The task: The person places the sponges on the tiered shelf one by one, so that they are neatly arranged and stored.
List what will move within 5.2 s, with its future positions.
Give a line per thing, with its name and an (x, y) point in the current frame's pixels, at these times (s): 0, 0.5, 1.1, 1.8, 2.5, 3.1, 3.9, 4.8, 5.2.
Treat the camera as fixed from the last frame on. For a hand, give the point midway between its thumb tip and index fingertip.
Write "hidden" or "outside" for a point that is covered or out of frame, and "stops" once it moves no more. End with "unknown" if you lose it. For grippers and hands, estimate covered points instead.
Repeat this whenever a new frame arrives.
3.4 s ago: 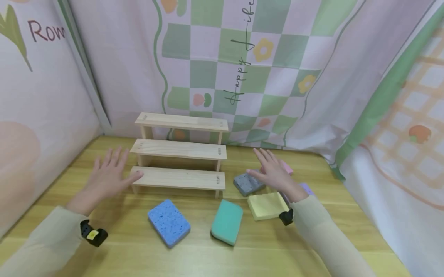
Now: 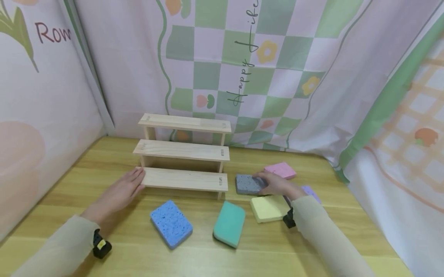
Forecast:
gray sponge: (251, 184) (253, 179) (256, 166) (256, 142) (237, 127) (216, 119) (184, 111) (177, 116) (170, 115)
right hand: (265, 184) (267, 179) (270, 167) (271, 144) (251, 130) (231, 121) (200, 115) (192, 119) (185, 119)

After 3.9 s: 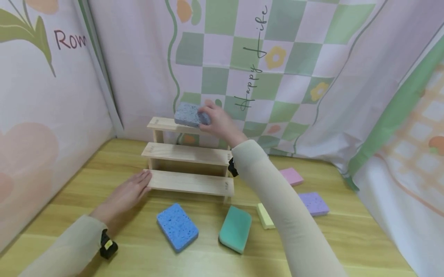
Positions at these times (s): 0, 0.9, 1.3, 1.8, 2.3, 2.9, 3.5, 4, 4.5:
gray sponge: (192, 115) (185, 119) (178, 119) (177, 122) stops
right hand: (208, 119) (199, 123) (193, 123) (192, 125) (190, 124) (190, 124) (190, 125) (192, 121) (196, 119)

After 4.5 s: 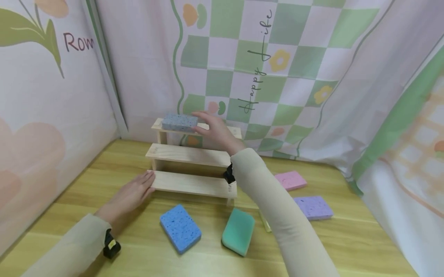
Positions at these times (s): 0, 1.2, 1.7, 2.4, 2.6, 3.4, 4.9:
right hand: (201, 121) (239, 129) (257, 133) (278, 141) (283, 143) (298, 159) (299, 181)

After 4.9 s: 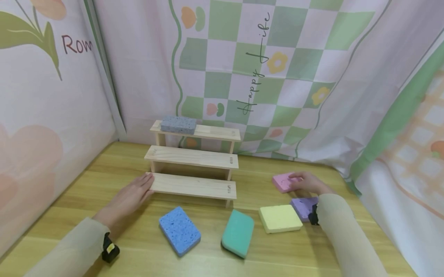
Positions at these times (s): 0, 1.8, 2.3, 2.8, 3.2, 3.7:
pink sponge: (288, 182) (285, 185) (286, 182) (289, 172) (287, 162) (281, 151)
right hand: (298, 181) (300, 190) (302, 186) (305, 176) (303, 166) (297, 156)

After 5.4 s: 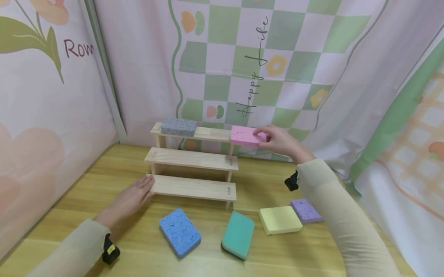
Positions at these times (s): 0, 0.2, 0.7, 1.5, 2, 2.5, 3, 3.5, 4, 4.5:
pink sponge: (248, 136) (245, 136) (237, 133) (225, 132) (220, 131) (219, 132) stops
right hand: (264, 140) (262, 139) (253, 136) (241, 136) (236, 135) (234, 135) (233, 133) (232, 133) (235, 132) (244, 132)

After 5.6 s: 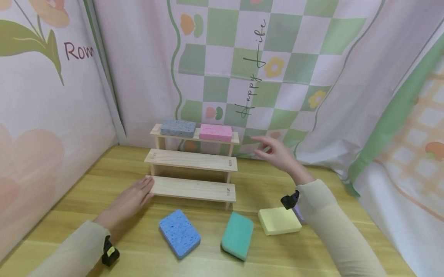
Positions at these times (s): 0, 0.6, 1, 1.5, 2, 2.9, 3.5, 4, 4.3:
right hand: (262, 145) (271, 159) (276, 170) (280, 184) (286, 199) (290, 212) (290, 218) (292, 223) (293, 223)

